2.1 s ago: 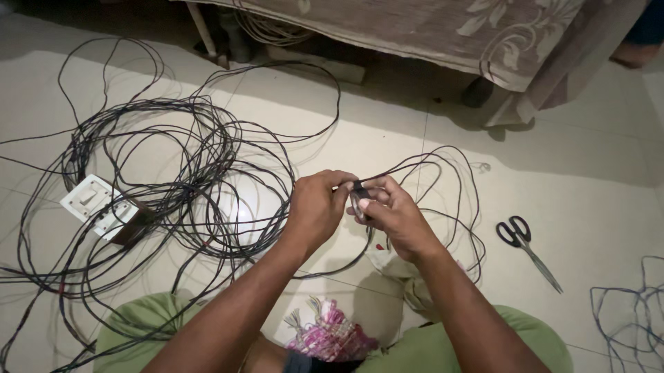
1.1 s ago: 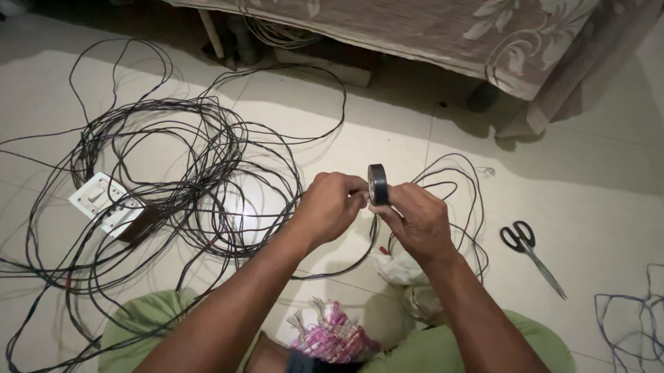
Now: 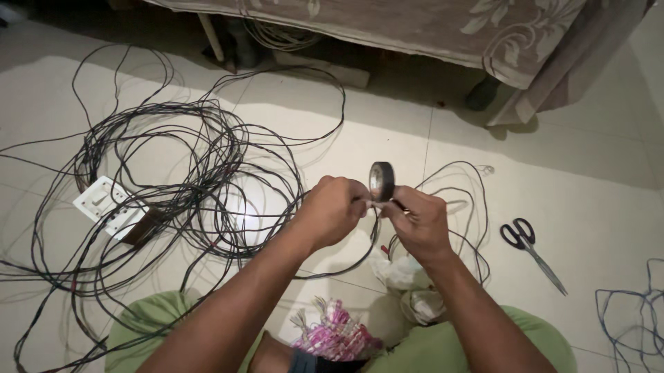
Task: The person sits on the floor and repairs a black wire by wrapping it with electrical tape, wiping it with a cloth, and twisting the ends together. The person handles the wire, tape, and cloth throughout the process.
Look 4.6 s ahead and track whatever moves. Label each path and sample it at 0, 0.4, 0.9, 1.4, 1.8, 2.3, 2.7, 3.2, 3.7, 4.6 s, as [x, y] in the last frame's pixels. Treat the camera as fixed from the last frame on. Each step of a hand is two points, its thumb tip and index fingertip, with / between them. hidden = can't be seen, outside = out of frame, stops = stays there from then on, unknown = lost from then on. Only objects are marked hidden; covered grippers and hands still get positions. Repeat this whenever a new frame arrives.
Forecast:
black electrical tape roll: [382, 181] [391, 172] [390, 176] [387, 214] [369, 204] [378, 213] [381, 217] [393, 220] [405, 206] [375, 213]
long black wire: [372, 204] [377, 198] [387, 194] [386, 203] [373, 187] [374, 187] [375, 188] [381, 192] stops
left hand: [364, 201]/[365, 205] [372, 204]/[368, 201] [367, 216]/[383, 191] [374, 205]/[376, 203] [357, 187]/[355, 188] [367, 187]/[363, 190] [367, 188]/[368, 192] [374, 189]/[377, 192] [368, 204]/[373, 198] [373, 199]/[368, 211]
right hand: [384, 205]/[381, 195] [385, 192]/[387, 181] [389, 194]/[389, 190] [398, 193]/[403, 190] [391, 190]/[398, 197] [380, 197]/[365, 193] [383, 195]/[368, 201] [391, 197]/[375, 205] [422, 173]/[384, 197] [387, 204]/[389, 194]

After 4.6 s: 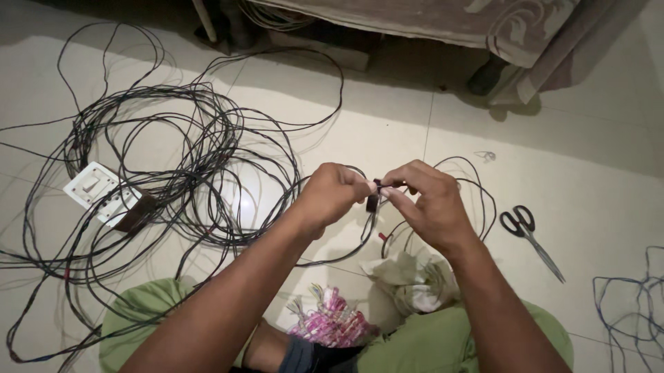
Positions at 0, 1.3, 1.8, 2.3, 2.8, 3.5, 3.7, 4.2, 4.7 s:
black electrical tape roll: [372, 202] [382, 218] [377, 207] [379, 210] [382, 210] [383, 188] [398, 184] stops
long black wire: [379, 184] [387, 191] [382, 181] [376, 181] [374, 184] [366, 178] [375, 180] [370, 184] [373, 186]
left hand: [370, 188]/[365, 200] [383, 192]/[383, 191] [376, 182]/[374, 182] [371, 179]/[370, 180] [370, 184]/[369, 192] [353, 183]/[353, 185] [370, 182]/[371, 195] [370, 192]/[367, 189] [362, 178]/[369, 186]
right hand: [386, 193]/[387, 182] [391, 192]/[388, 186] [393, 181]/[400, 167] [375, 190]/[364, 189] [379, 187]/[365, 198] [383, 175]/[372, 167] [387, 175]/[380, 178] stops

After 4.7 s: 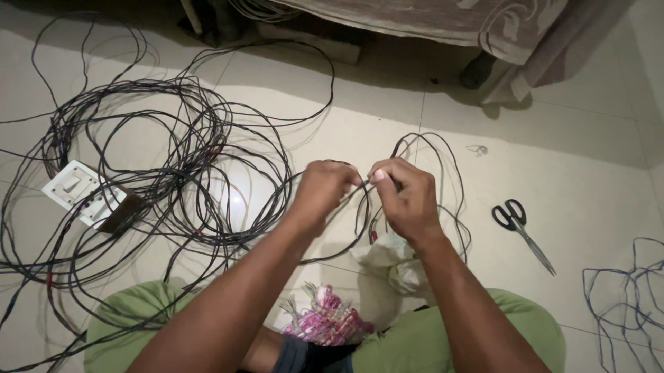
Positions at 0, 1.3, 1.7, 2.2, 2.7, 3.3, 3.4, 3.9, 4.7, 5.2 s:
black electrical tape roll: [395, 183] hidden [330, 230] [353, 262] stops
long black wire: [365, 182] [358, 156] [359, 160] [348, 154] [357, 152] [398, 220] [391, 204] [408, 204] [387, 207] [394, 214]
white floral cloth: [395, 263] [395, 263] [395, 263] [425, 233] [431, 163] [489, 171] [495, 170] [441, 175] [493, 166] [446, 184]
left hand: [354, 173]/[361, 181] [352, 157]/[341, 182] [354, 166]/[347, 178] [343, 160]/[343, 159] [348, 157]/[353, 152] [375, 233]/[381, 227] [361, 209]/[363, 209] [408, 209]/[404, 213] [362, 203]/[363, 195] [388, 217]/[388, 225]
right hand: [378, 172]/[373, 176] [405, 174]/[387, 181] [321, 244]/[338, 240] [372, 241]/[376, 224] [462, 162]/[459, 152] [508, 155]/[498, 146] [508, 152]/[501, 141] [461, 156]/[445, 152] [518, 147]/[510, 134] [454, 159]/[445, 154]

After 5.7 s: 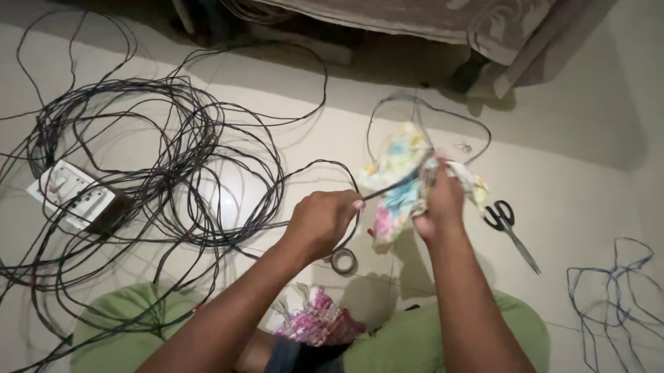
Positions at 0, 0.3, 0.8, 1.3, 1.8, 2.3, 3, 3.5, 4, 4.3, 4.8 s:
long black wire: [373, 195] [345, 188] [350, 181] [340, 150] [350, 144] [342, 182] [386, 190] [367, 193] [363, 176] [400, 191] [381, 168]
white floral cloth: [412, 184] [393, 181] [382, 171] [474, 195] [434, 181] [469, 219] [398, 171] [373, 198] [432, 166] [431, 170] [480, 179]
left hand: [357, 203]/[355, 205] [330, 194]/[333, 193] [341, 188]/[344, 185] [327, 152]/[330, 150] [329, 157]/[337, 149] [324, 186]/[322, 191] [364, 198]/[364, 201] [346, 199]/[350, 197] [322, 185]/[335, 162] [386, 195]/[381, 205] [368, 174]/[371, 176]
right hand: [433, 156]/[421, 156] [397, 191]/[397, 195] [390, 167]/[390, 157] [459, 181]/[461, 169] [436, 159]/[437, 150] [469, 183]/[482, 176] [419, 163]/[413, 180] [389, 181]/[390, 195] [450, 153]/[440, 165] [452, 154]/[439, 159] [556, 182]/[530, 155]

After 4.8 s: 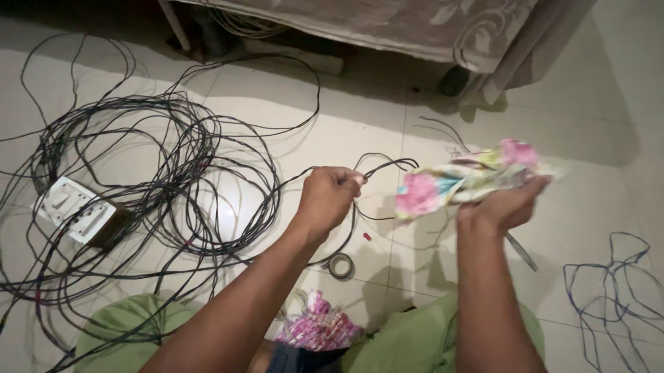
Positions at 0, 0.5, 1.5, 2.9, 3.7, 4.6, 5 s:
long black wire: [371, 172] [397, 197] [390, 194] [344, 196] [344, 204] [352, 235] [349, 219]
white floral cloth: [469, 180] [414, 184] [416, 182] [417, 188] [445, 185] [422, 204] [466, 185]
left hand: [359, 179]/[363, 181] [397, 211]/[402, 207] [380, 201]/[389, 195] [308, 206]/[302, 206] [330, 212]/[333, 207] [320, 239]/[331, 235] [296, 230]/[300, 228]
right hand: [542, 180]/[516, 155] [432, 173]/[415, 178] [424, 171]/[415, 170] [441, 152]/[430, 156] [454, 158]/[448, 159] [405, 179]/[416, 181] [500, 167]/[495, 163]

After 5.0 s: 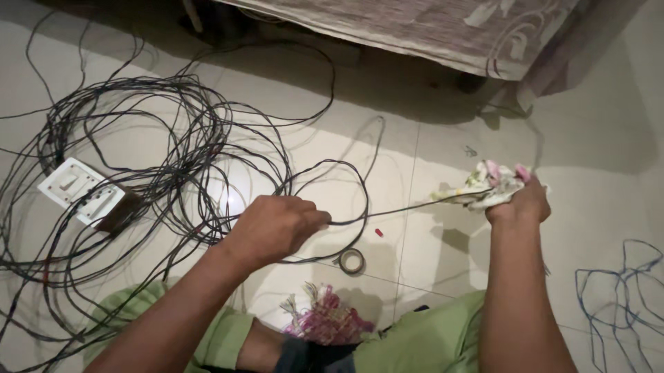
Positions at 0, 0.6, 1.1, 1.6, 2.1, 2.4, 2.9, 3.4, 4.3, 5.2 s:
long black wire: [368, 216] [359, 194] [392, 209] [393, 168] [387, 152] [410, 215] [394, 196] [389, 237] [358, 205] [382, 229]
white floral cloth: [488, 185] [410, 171] [444, 167] [525, 175] [431, 180] [439, 197] [431, 189] [479, 188] [482, 185] [457, 185]
left hand: [320, 225]/[324, 223] [349, 201]/[345, 199] [368, 213]/[362, 225] [349, 174]/[356, 175] [373, 158]/[379, 161] [397, 252]/[402, 226] [380, 211]/[381, 211] [343, 260]/[352, 251] [311, 223]/[312, 213] [348, 248]/[347, 247]
right hand: [526, 170]/[520, 165] [425, 178]/[423, 166] [458, 169]/[440, 170] [584, 168]/[547, 164] [495, 177]/[457, 146] [476, 166]/[459, 172] [478, 172]/[445, 157] [534, 167]/[515, 157] [546, 170]/[513, 171] [507, 167]/[482, 168]

